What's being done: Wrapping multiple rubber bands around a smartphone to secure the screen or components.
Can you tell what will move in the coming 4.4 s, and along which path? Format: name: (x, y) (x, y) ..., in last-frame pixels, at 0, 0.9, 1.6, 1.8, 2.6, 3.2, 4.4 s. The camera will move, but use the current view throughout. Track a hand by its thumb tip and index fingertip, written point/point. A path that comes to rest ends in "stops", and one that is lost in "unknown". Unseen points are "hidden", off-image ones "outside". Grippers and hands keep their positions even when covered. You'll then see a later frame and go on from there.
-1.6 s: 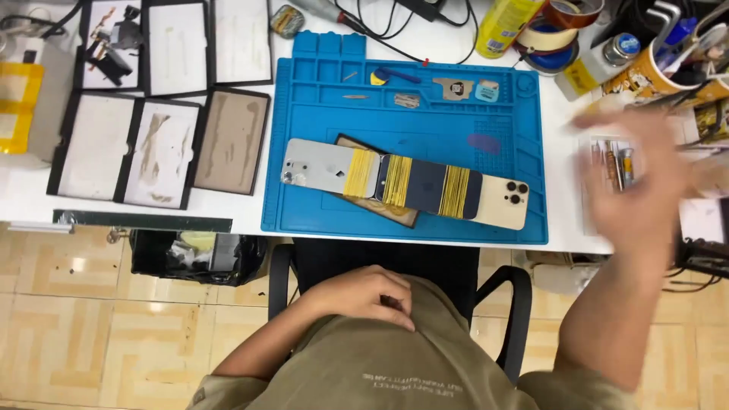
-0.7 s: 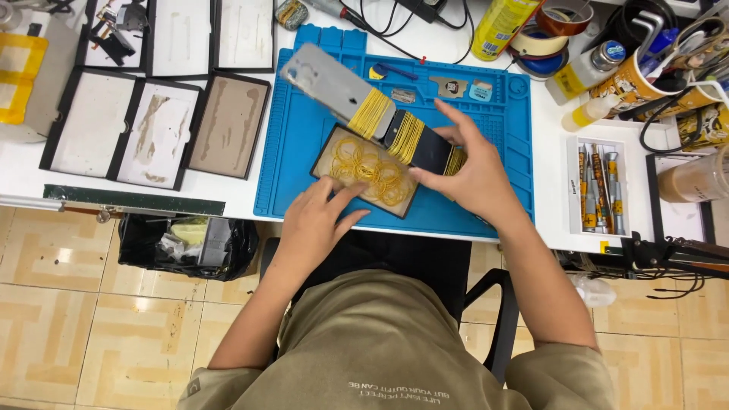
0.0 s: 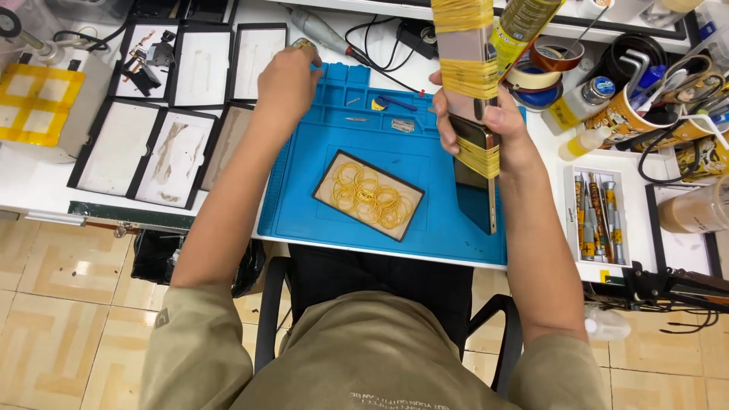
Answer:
bundle of smartphones bound with yellow rubber bands: (470, 97) (447, 106) (413, 152) (412, 155) (411, 158) (410, 153) (404, 164)
left hand: (316, 73)/(315, 67) (331, 106)/(323, 76) (326, 108)/(325, 76) (328, 107)/(325, 74) (324, 117)/(319, 74) (326, 110)/(327, 83) (337, 93)/(336, 73)
right hand: (483, 114)/(433, 77) (439, 156)/(442, 94) (410, 190)/(412, 135) (403, 195)/(410, 139) (405, 194)/(409, 136) (399, 186)/(396, 126) (395, 196)/(389, 139)

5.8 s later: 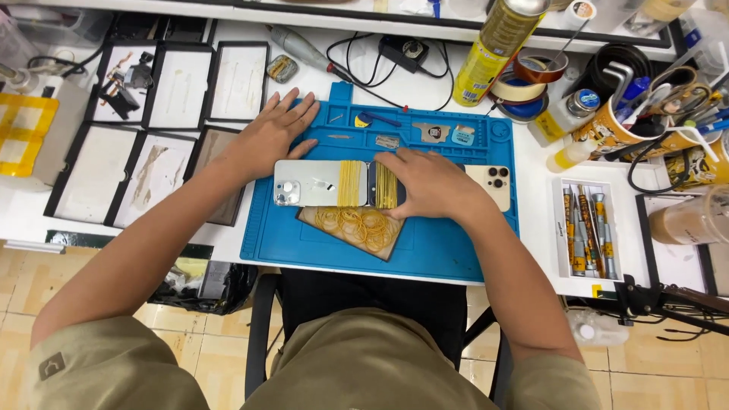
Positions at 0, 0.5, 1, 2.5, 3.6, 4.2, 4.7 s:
bundle of smartphones bound with yellow rubber bands: (387, 186) (386, 180) (391, 186) (391, 191) (406, 153) (399, 149) (414, 143)
left hand: (316, 143)/(321, 106) (312, 149)/(320, 106) (328, 148)/(327, 104) (340, 148)/(352, 110) (387, 113)/(385, 104) (385, 107)/(389, 96) (374, 105)/(394, 97)
right hand: (386, 218)/(378, 163) (381, 217)/(379, 158) (389, 214)/(383, 157) (385, 223)/(379, 168) (385, 151)/(419, 124) (400, 122)/(395, 133) (404, 131)/(410, 100)

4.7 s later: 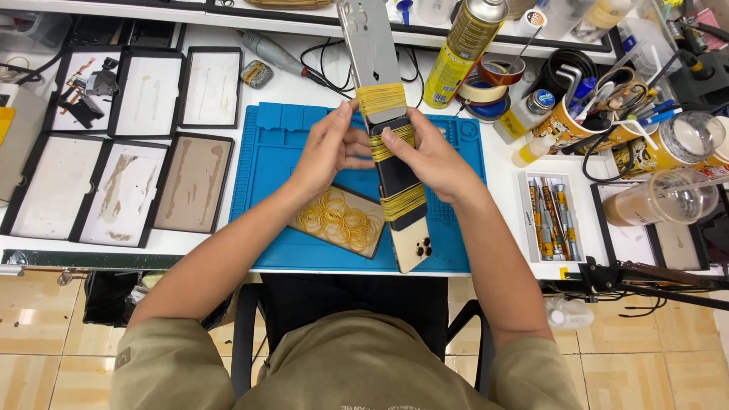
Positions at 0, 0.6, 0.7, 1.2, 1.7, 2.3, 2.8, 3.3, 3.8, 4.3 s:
bundle of smartphones bound with yellow rubber bands: (392, 142) (462, 114) (473, 115) (466, 101) (400, 120) (406, 136) (405, 129) (408, 126) (402, 164) (398, 163)
shallow black tray of yellow rubber bands: (338, 220) (338, 220) (338, 220) (338, 220) (338, 220) (338, 220) (334, 215) (321, 193) stops
left hand: (353, 106)/(370, 99) (408, 219)/(414, 129) (410, 215)/(413, 130) (381, 173)/(372, 103) (328, 156)/(337, 92) (327, 127)/(313, 70) (329, 190)/(324, 182) (324, 172)/(311, 165) (369, 150)/(368, 145) (366, 150)/(362, 136)
right hand: (382, 131)/(385, 102) (464, 136)/(455, 63) (474, 135)/(462, 58) (476, 113)/(452, 48) (426, 133)/(467, 78) (389, 159)/(407, 91) (388, 158)/(409, 96) (391, 155)/(418, 85) (374, 173)/(388, 116) (371, 175)/(380, 118)

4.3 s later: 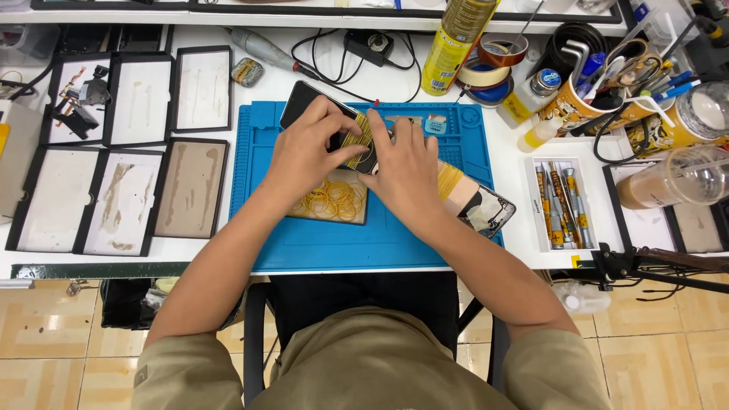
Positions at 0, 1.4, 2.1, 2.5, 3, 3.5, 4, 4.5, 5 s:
bundle of smartphones bound with yellow rubber bands: (394, 157) (400, 132) (408, 156) (408, 143) (404, 167) (403, 160) (387, 169) (412, 164) (415, 155)
left hand: (359, 147)/(354, 133) (338, 162)/(336, 159) (349, 132)/(347, 134) (332, 111)/(330, 111) (344, 126)/(341, 113) (345, 134)/(340, 122) (338, 151)/(335, 140) (331, 167)/(332, 81) (364, 140)/(357, 134)
right hand: (368, 171)/(373, 112) (373, 142)/(400, 70) (374, 166)/(380, 100) (379, 157)/(395, 85) (398, 160)/(388, 158) (394, 155)/(382, 147) (370, 206)/(370, 151) (375, 177)/(375, 109) (370, 159)/(391, 97)

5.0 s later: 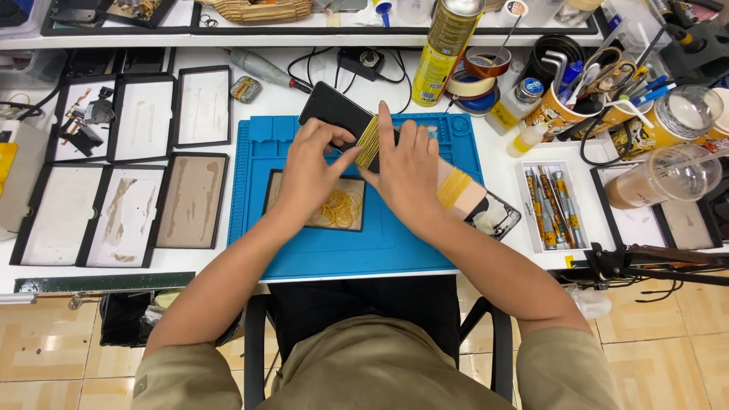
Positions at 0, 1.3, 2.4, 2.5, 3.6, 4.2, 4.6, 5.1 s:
bundle of smartphones bound with yellow rubber bands: (408, 161) (405, 166) (407, 163) (407, 163) (395, 143) (396, 148) stops
left hand: (358, 147)/(351, 141) (351, 145)/(349, 149) (353, 144)/(349, 149) (354, 142)/(349, 145) (354, 128)/(345, 125) (364, 151)/(365, 150) stops
right hand: (365, 165)/(383, 106) (367, 173)/(376, 112) (367, 172)/(382, 112) (366, 170)/(385, 110) (370, 164)/(378, 93) (375, 180)/(375, 105) stops

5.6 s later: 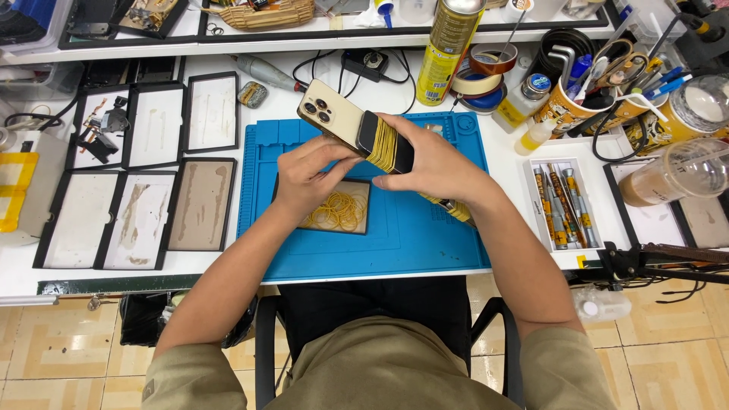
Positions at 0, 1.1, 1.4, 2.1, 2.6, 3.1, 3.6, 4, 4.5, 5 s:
bundle of smartphones bound with yellow rubber bands: hidden (400, 144) (394, 149) (384, 164) (379, 185) (410, 145) (404, 204) (409, 199) (414, 198) (403, 199)
left hand: (361, 151)/(361, 155) (361, 161)/(360, 160) (293, 110)/(306, 121) (248, 92)/(262, 108) (245, 92)/(252, 98) (349, 152)/(340, 162) (337, 180)/(339, 168) (335, 195)/(339, 187) (346, 198)/(350, 194) (336, 185)/(338, 176)

